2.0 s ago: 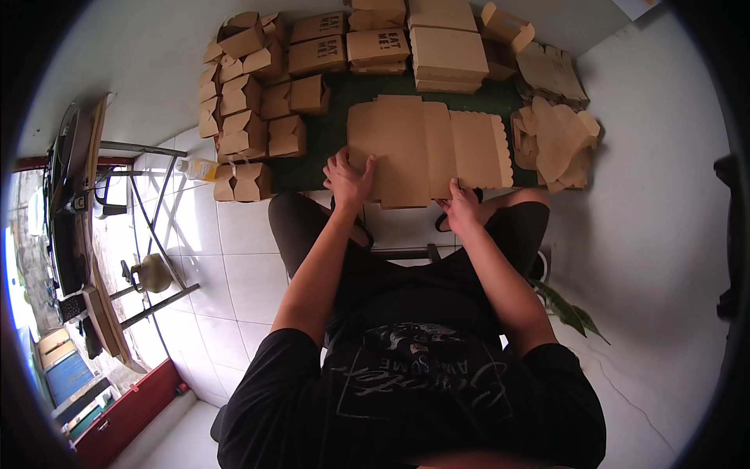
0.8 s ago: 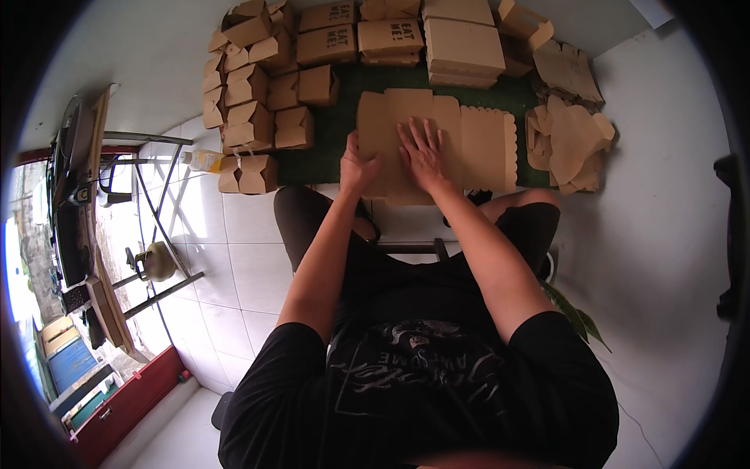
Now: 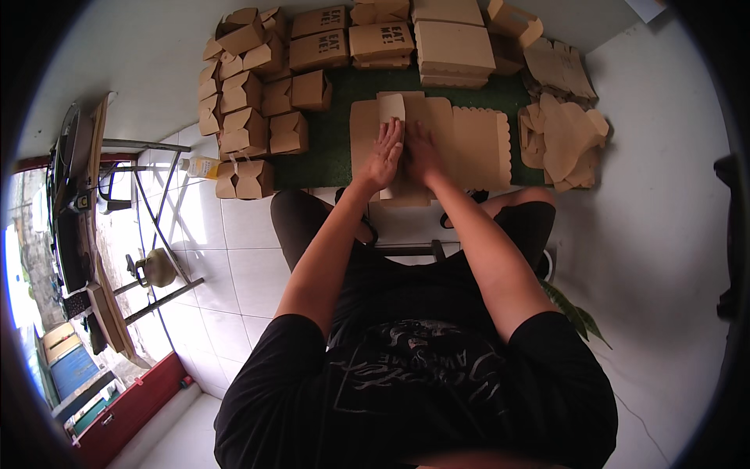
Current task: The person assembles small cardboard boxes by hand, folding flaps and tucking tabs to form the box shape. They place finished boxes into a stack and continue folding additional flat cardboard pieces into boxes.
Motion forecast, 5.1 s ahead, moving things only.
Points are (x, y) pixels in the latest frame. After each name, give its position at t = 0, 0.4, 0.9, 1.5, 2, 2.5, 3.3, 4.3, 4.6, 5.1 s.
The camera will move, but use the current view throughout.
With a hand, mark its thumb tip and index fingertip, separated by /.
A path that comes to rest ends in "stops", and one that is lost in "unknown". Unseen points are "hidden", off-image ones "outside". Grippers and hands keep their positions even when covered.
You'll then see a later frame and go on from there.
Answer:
left hand: (400, 144)/(397, 120) (402, 154)/(401, 125) (398, 151)/(398, 124) (392, 145)/(392, 125) (386, 157)/(383, 128) (385, 182)/(385, 159) (397, 154)/(388, 130) (392, 199)/(387, 176) (385, 192)/(377, 179) (391, 148)/(367, 115)
right hand: (402, 151)/(400, 126) (420, 145)/(416, 131) (419, 146)/(415, 130) (401, 148)/(400, 127) (401, 151)/(402, 128) (400, 151)/(402, 129) (401, 151)/(402, 129) (400, 153)/(400, 129) (402, 153)/(401, 129) (431, 153)/(423, 115)

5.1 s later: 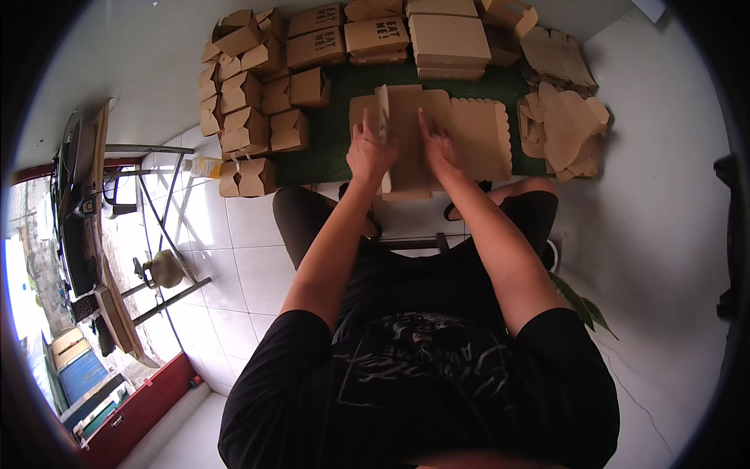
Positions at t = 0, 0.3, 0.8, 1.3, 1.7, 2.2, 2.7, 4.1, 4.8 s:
left hand: (391, 141)/(366, 110) (363, 143)/(350, 128) (365, 116)/(354, 97) (356, 127)/(352, 107) (352, 129)/(358, 113) (351, 146)/(360, 126) (361, 140)/(363, 117) (343, 164)/(341, 138) (369, 198)/(376, 177)
right hand: (432, 146)/(422, 108) (427, 146)/(409, 118) (429, 145)/(407, 126) (400, 122)/(399, 109) (385, 127)/(374, 113) (379, 135)/(370, 122) (372, 135)/(372, 131) (392, 132)/(385, 112) (389, 197)/(381, 165)

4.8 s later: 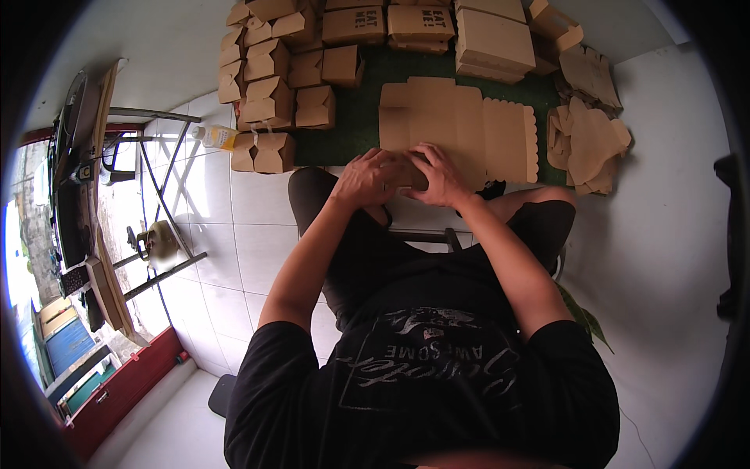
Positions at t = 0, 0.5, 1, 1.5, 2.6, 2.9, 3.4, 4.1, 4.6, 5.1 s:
left hand: (391, 187)/(401, 166) (391, 175)/(394, 166) (391, 164)/(384, 155) (390, 161)/(390, 152) (384, 165)/(389, 151) (383, 166)/(388, 149) (386, 167)/(384, 146) (387, 162)/(385, 141) (384, 162)/(384, 136) (390, 124)/(391, 105)
right hand: (412, 188)/(407, 154) (412, 173)/(408, 166) (406, 162)/(408, 145) (411, 171)/(402, 160) (404, 165)/(401, 145) (411, 161)/(407, 138) (412, 157)/(410, 135) (401, 163)/(411, 118) (407, 164)/(407, 119) (427, 137)/(423, 108)

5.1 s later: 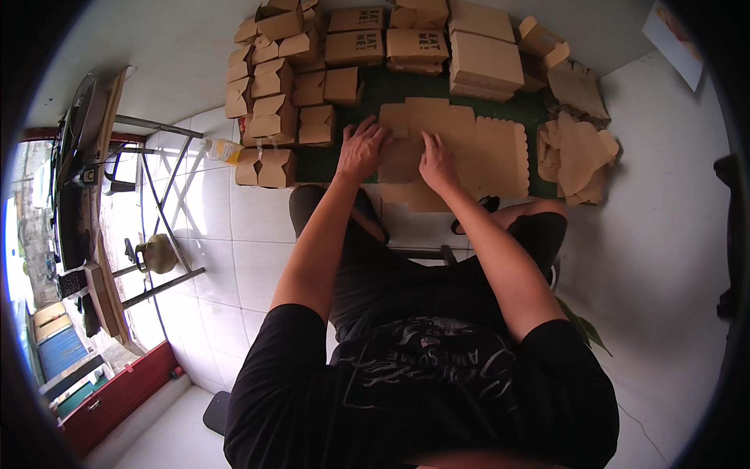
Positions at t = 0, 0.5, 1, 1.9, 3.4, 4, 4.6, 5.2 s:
left hand: (388, 143)/(389, 125) (382, 148)/(388, 129) (383, 149)/(378, 125) (405, 137)/(408, 96) (396, 133)/(404, 114) (407, 151)/(406, 124) (408, 144)/(413, 127) (400, 144)/(416, 134)
right hand: (423, 156)/(419, 128) (410, 145)/(399, 128) (420, 148)/(404, 116) (431, 134)/(431, 99) (435, 147)/(423, 126) (442, 146)/(453, 120) (451, 145)/(445, 131) (445, 145)/(440, 131)

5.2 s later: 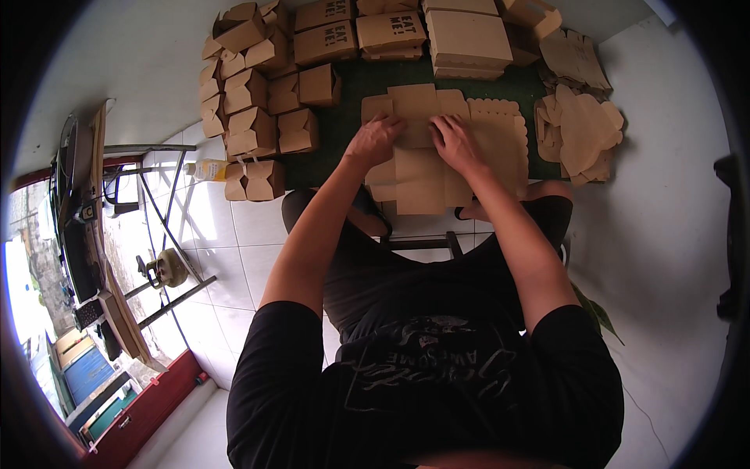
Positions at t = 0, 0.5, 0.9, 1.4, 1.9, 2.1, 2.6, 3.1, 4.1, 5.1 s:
left hand: (387, 138)/(404, 125) (408, 146)/(413, 123) (399, 144)/(411, 124) (401, 147)/(403, 124) (398, 143)/(402, 124) (397, 143)/(404, 124) (393, 143)/(405, 123) (391, 141)/(406, 122) (389, 140)/(398, 119) (386, 181)/(396, 162)
right hand: (436, 132)/(428, 119) (432, 142)/(423, 124) (420, 141)/(417, 126) (444, 142)/(439, 123) (421, 144)/(416, 129) (438, 143)/(432, 122) (443, 143)/(433, 120) (434, 142)/(427, 119) (454, 139)/(446, 120) (435, 206)/(422, 183)

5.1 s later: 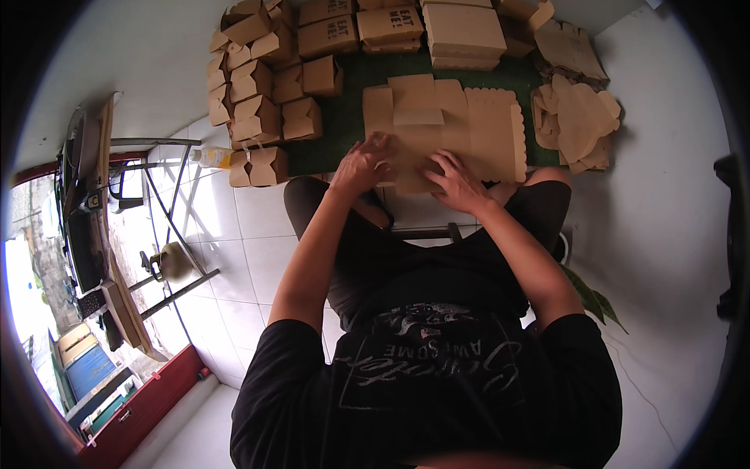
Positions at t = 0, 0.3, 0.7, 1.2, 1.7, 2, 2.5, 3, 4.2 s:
left hand: (387, 168)/(396, 150) (386, 168)/(395, 152) (394, 175)/(400, 159) (402, 167)/(390, 161) (401, 160)/(389, 140) (398, 152)/(389, 134) (396, 159)/(406, 149) (403, 155)/(403, 143) (404, 155)/(403, 145)
right hand: (435, 193)/(422, 170) (435, 183)/(428, 172) (427, 169)/(435, 156) (430, 167)/(441, 147) (432, 158)/(444, 137) (430, 150)/(442, 131) (431, 164)/(421, 152) (430, 174)/(419, 154) (445, 173)/(432, 153)

